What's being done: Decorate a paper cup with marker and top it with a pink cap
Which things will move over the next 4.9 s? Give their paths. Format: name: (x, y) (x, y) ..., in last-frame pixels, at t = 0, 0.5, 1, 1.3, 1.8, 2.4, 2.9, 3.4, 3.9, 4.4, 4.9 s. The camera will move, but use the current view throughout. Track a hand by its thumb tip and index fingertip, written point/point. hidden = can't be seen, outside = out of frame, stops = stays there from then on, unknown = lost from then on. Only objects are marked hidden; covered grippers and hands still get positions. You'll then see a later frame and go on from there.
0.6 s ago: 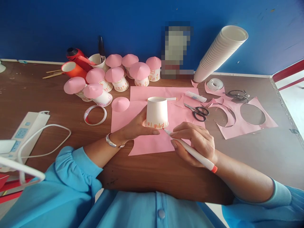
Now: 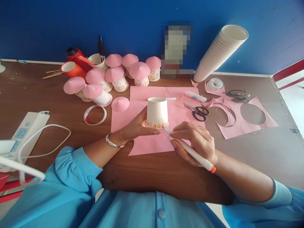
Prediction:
white marker with red ends: (190, 150) (190, 148) (188, 147) (189, 149) (191, 147) (191, 149) (192, 149) (197, 126) (188, 120) (184, 125) (204, 134)
left hand: (163, 133)/(164, 112) (162, 131)/(165, 112) (162, 132)/(163, 112) (162, 132)/(165, 114) (160, 132)/(166, 113) (161, 132)/(166, 114) (161, 132)/(164, 113) (161, 133)/(165, 110) (160, 136)/(170, 119) (168, 135)/(167, 108) (160, 133)/(163, 107)
right hand: (173, 138)/(171, 138) (174, 136)/(171, 137) (173, 136)/(169, 136) (172, 137)/(171, 139) (175, 135)/(173, 136) (174, 136)/(173, 139) (176, 137)/(174, 137) (182, 124)/(182, 109) (163, 134)/(174, 109) (165, 131)/(170, 111) (196, 142)/(199, 116)

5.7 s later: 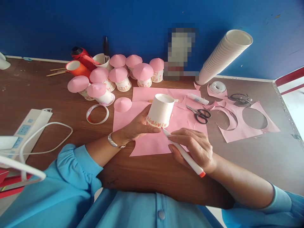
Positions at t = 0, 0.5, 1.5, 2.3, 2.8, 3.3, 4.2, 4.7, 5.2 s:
white paper cup with red and orange marks: (161, 111) (161, 111) (160, 111) (165, 115) (164, 117) (159, 114) stops
white marker with red ends: (183, 153) (183, 151) (186, 151) (188, 119) (182, 121) (191, 148) (187, 152) (189, 151) (191, 150)
left hand: (163, 132)/(168, 107) (164, 132)/(168, 109) (165, 132)/(170, 103) (161, 132)/(170, 112) (170, 137)/(170, 111) (168, 135)/(162, 108) (168, 137)/(161, 110) (168, 138)/(160, 111) (168, 135)/(163, 108)
right hand: (171, 144)/(168, 141) (170, 142)/(168, 139) (173, 140)/(171, 140) (165, 134)/(180, 108) (165, 133)/(173, 111) (180, 141)/(173, 130) (174, 142)/(172, 142) (176, 141)/(173, 143) (177, 139)/(174, 140)

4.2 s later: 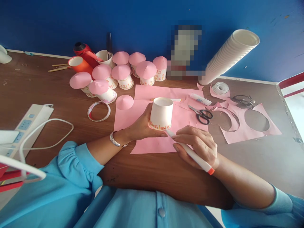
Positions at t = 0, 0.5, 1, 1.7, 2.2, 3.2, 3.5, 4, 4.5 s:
white marker with red ends: (189, 151) (192, 151) (194, 150) (198, 151) (197, 150) (198, 149) (198, 150) (196, 117) (191, 120)
left hand: (169, 136)/(163, 109) (169, 137)/(163, 110) (170, 135)/(165, 107) (167, 132)/(168, 109) (166, 132)/(169, 113) (167, 131)/(170, 113) (166, 132)/(170, 114) (163, 130)/(173, 111) (169, 133)/(172, 110)
right hand: (176, 141)/(174, 141) (178, 141)/(175, 142) (179, 139)/(177, 139) (183, 139)/(179, 140) (182, 138)/(179, 138) (182, 137)/(180, 136) (182, 137)/(179, 139) (169, 135)/(185, 108) (171, 131)/(182, 109)

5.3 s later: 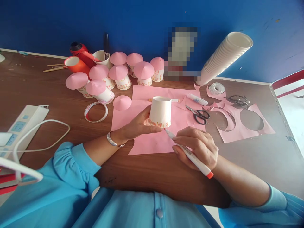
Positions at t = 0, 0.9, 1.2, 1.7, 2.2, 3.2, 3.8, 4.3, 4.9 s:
white marker with red ends: (189, 153) (186, 150) (186, 151) (188, 150) (189, 151) (191, 151) (194, 152) (191, 151) (195, 123)
right hand: (176, 143)/(175, 143) (173, 140)/(173, 140) (172, 141)/(172, 141) (176, 139)/(174, 139) (174, 139)/(174, 141) (178, 140)/(177, 142) (180, 141)/(178, 142) (178, 139)/(177, 142) (170, 135)/(180, 114)

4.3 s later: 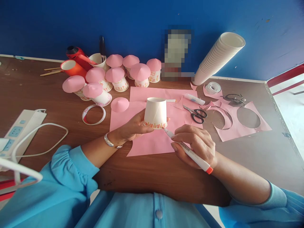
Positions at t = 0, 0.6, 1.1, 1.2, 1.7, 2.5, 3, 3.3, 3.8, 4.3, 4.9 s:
white paper cup with red and orange marks: (156, 113) (157, 116) (162, 118) (161, 118) (157, 115) stops
white marker with red ends: (188, 151) (191, 123) (184, 119) (182, 119) (194, 142) (187, 154) (186, 153) (186, 153) (188, 155) (187, 153) (190, 154)
left hand: (162, 130)/(167, 114) (157, 131)/(166, 111) (161, 141)/(165, 107) (163, 140)/(165, 108) (162, 135)/(160, 109) (163, 136)/(160, 111) (163, 137)/(161, 111) (164, 137)/(161, 111) (164, 135)/(161, 111) (163, 135)/(164, 111) (161, 131)/(163, 111)
right hand: (175, 139)/(173, 142) (167, 136)/(176, 115) (164, 131)/(173, 111) (164, 131)/(170, 111) (183, 147)/(176, 125) (175, 143)/(174, 146) (174, 142)/(173, 145) (174, 141)/(173, 145) (176, 142)/(175, 146) (175, 141)/(175, 144) (177, 142)/(175, 146)

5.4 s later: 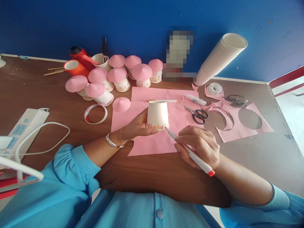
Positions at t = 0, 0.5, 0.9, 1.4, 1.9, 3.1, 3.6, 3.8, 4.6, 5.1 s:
white paper cup with red and orange marks: (158, 115) (158, 115) (158, 116) (161, 122) (160, 116) stops
white marker with red ends: (190, 152) (189, 153) (195, 134) (182, 120) (193, 129) (185, 152) (186, 153) (190, 152) (189, 152) (188, 155)
left hand: (162, 131)/(167, 113) (163, 132)/(167, 114) (159, 133)/(166, 112) (160, 139)/(171, 116) (163, 133)/(165, 111) stops
right hand: (178, 140)/(177, 144) (176, 140)/(175, 145) (181, 136)/(179, 125) (165, 134)/(172, 114) (174, 134)/(181, 117) (171, 142)/(171, 142) (173, 142)/(170, 144) (175, 141)/(174, 142) (176, 139)/(173, 143) (175, 143)/(172, 146)

